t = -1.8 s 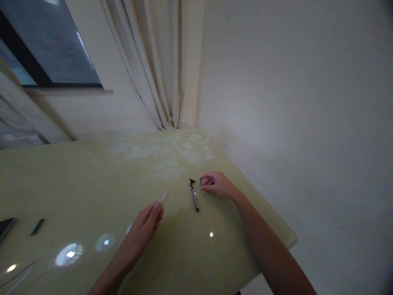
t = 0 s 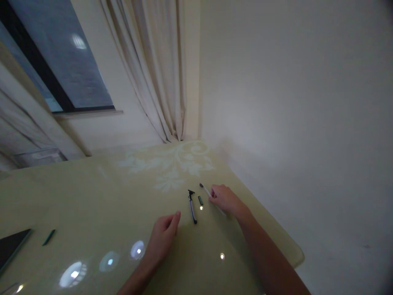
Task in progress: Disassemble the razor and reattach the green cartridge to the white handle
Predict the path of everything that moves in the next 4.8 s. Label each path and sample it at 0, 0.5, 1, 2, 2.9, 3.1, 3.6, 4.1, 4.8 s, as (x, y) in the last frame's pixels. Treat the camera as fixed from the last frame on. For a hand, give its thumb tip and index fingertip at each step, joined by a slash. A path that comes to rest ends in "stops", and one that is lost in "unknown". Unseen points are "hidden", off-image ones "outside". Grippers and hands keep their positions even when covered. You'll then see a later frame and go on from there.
white toothbrush: (212, 198) (209, 201) (209, 201) (198, 211) (166, 220) (163, 223) (150, 219) (136, 204) (136, 204)
white and black razor handle: (192, 209) (192, 209) (192, 209) (159, 215) (144, 210) (156, 213) (171, 238) (167, 230) (164, 222)
green razor cartridge: (200, 200) (200, 200) (200, 200) (191, 204) (146, 219) (131, 224) stops
green razor cartridge: (192, 192) (192, 192) (192, 192) (156, 195) (127, 197) (143, 205) (159, 229) (157, 216) (148, 218)
left hand: (186, 210)/(173, 231) (181, 239)/(184, 255) (190, 245)/(187, 264) (164, 208)/(160, 219) (145, 209)/(148, 206) (158, 218)/(159, 215) (172, 241)/(169, 235) (164, 233)/(167, 227) (160, 230)/(155, 207)
right hand: (207, 196)/(209, 196) (169, 242)/(154, 243) (176, 259)/(146, 265) (196, 201)/(196, 203) (170, 211)/(166, 205) (170, 211)/(164, 207) (161, 221)/(153, 221) (150, 227)/(143, 226) (159, 209)/(164, 231)

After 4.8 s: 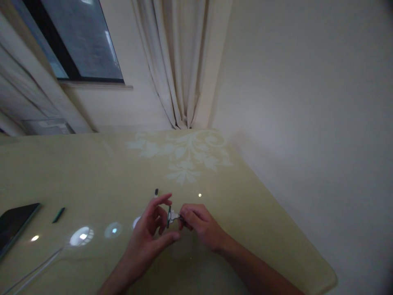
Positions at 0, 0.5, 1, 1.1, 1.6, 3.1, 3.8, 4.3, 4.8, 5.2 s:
white and black razor handle: (185, 220) (181, 222) (182, 229) (181, 229) (181, 230) (187, 225) (209, 199) (214, 194) (227, 184) (225, 188)
green razor cartridge: (169, 216) (165, 218) (167, 225) (166, 224) (166, 226) (149, 202) (166, 211) (177, 214) (212, 200) (208, 199)
left hand: (179, 229)/(172, 200) (169, 230)/(167, 210) (170, 237)/(173, 214) (169, 237)/(173, 214) (165, 240)/(170, 216) (155, 208)/(150, 195) (168, 214)/(168, 201) (175, 218)/(177, 205) (212, 198)/(208, 190) (207, 201)/(204, 193)
right hand: (182, 208)/(182, 229) (179, 213)/(177, 236) (179, 223)/(175, 247) (178, 224)/(175, 247) (177, 225)/(178, 246) (184, 210)/(178, 233) (204, 184)/(200, 197) (211, 178)/(206, 192) (227, 167)/(220, 177) (226, 169)/(217, 180)

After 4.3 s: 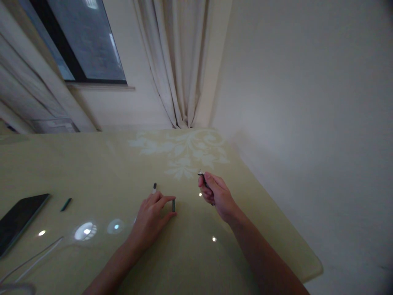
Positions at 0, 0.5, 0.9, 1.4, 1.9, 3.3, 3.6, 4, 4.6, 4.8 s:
white and black razor handle: (208, 187) (220, 178) (218, 181) (213, 185) (193, 207) (183, 217) (184, 216) (183, 215) (183, 218) (183, 219)
green razor cartridge: (147, 209) (147, 209) (147, 209) (147, 210) (146, 210) (171, 220) (174, 219) (172, 218) (170, 218) (171, 221)
green razor cartridge: (173, 206) (208, 194) (204, 194) stops
left hand: (172, 211)/(175, 199) (208, 194)/(205, 187) (203, 196)/(201, 189) (171, 195)/(170, 188) (147, 215)/(149, 205) (172, 233)/(174, 210) (170, 231)/(173, 212) (174, 231)/(175, 211) (169, 240)/(173, 211) (171, 245)/(174, 215)
right hand: (204, 172)/(200, 185) (220, 162)/(214, 173) (218, 164)/(211, 175) (212, 168)/(206, 179) (187, 191)/(183, 210) (172, 215)/(173, 227) (170, 215)/(173, 228) (172, 215)/(169, 227) (173, 222)/(166, 231) (175, 224)/(168, 234)

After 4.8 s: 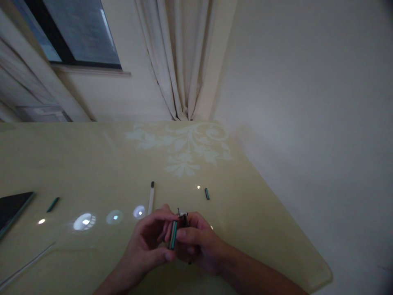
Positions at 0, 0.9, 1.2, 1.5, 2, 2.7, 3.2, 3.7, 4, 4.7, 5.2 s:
white and black razor handle: (185, 226) (188, 218) (188, 227) (184, 230) (184, 231) (184, 232) (184, 233) (184, 234) (184, 232) stops
green razor cartridge: (173, 235) (169, 224) (164, 215) (167, 219) (166, 221) (165, 223) (164, 223) (166, 222) (166, 220) (165, 222) (165, 223)
left hand: (172, 258)/(176, 221) (172, 231)/(173, 209) (163, 224)/(168, 203) (163, 233)/(172, 207) (162, 235)/(173, 209) (163, 235)/(172, 210) (163, 234)/(174, 208) (165, 235)/(175, 209) (168, 234)/(176, 208) (166, 235)/(175, 210) (167, 240)/(176, 211)
right hand: (177, 235)/(169, 243) (179, 220)/(172, 228) (185, 213)/(171, 242) (181, 217)/(169, 249) (180, 219)/(171, 253) (181, 220)/(169, 254) (180, 221)/(170, 255) (180, 221)/(169, 256) (179, 221)/(170, 254) (177, 223)/(169, 254) (176, 226)/(168, 255)

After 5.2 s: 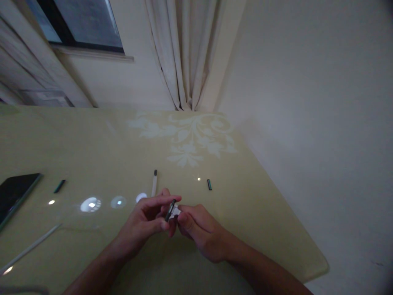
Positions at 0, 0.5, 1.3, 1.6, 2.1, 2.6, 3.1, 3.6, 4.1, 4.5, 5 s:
white toothbrush: (154, 193) (154, 193) (154, 193) (154, 193) (156, 197) (152, 199) (165, 194) (182, 202) (214, 173) (237, 166) (211, 179)
white and black razor handle: (184, 220) (184, 221) (187, 220) (198, 210) (224, 176) (225, 181) (222, 184) (222, 189) (223, 185) stops
green razor cartridge: (170, 210) (171, 212) (172, 210) (184, 190) (212, 167) (216, 167) (214, 167) (210, 170) stops
green razor cartridge: (209, 184) (209, 184) (209, 184) (209, 184) (209, 184) (209, 184) (209, 184) (209, 184) (209, 184) (209, 183) (187, 200)
left hand: (170, 226)/(179, 199) (174, 230)/(180, 202) (172, 223)/(181, 199) (167, 200)/(169, 185) (158, 194)/(152, 201) (155, 192)/(152, 197) (167, 191)/(166, 190) (179, 195)/(178, 195) (206, 164)/(202, 164) (208, 188)/(207, 179) (187, 201)/(184, 189)
right hand: (180, 213)/(171, 240) (178, 214)/(172, 240) (184, 208)/(178, 237) (192, 192)/(185, 212) (216, 175)/(213, 176) (216, 177)/(219, 175) (214, 175)/(220, 178) (212, 176)/(220, 181) (205, 169)/(202, 177) (226, 156)/(215, 160) (195, 181)/(196, 187)

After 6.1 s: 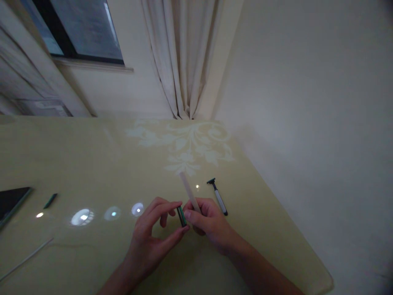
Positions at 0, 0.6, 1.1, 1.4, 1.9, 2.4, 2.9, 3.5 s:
green razor cartridge: (182, 216) (181, 217) (180, 219) (179, 216) (184, 216) (189, 222) (181, 216) (177, 215)
left hand: (183, 221)/(181, 204) (182, 222)/(181, 205) (182, 223)/(180, 207) (181, 221)/(178, 206) (178, 220)/(180, 219) (187, 230)/(188, 207) (181, 223)/(184, 203) (178, 221)/(179, 201)

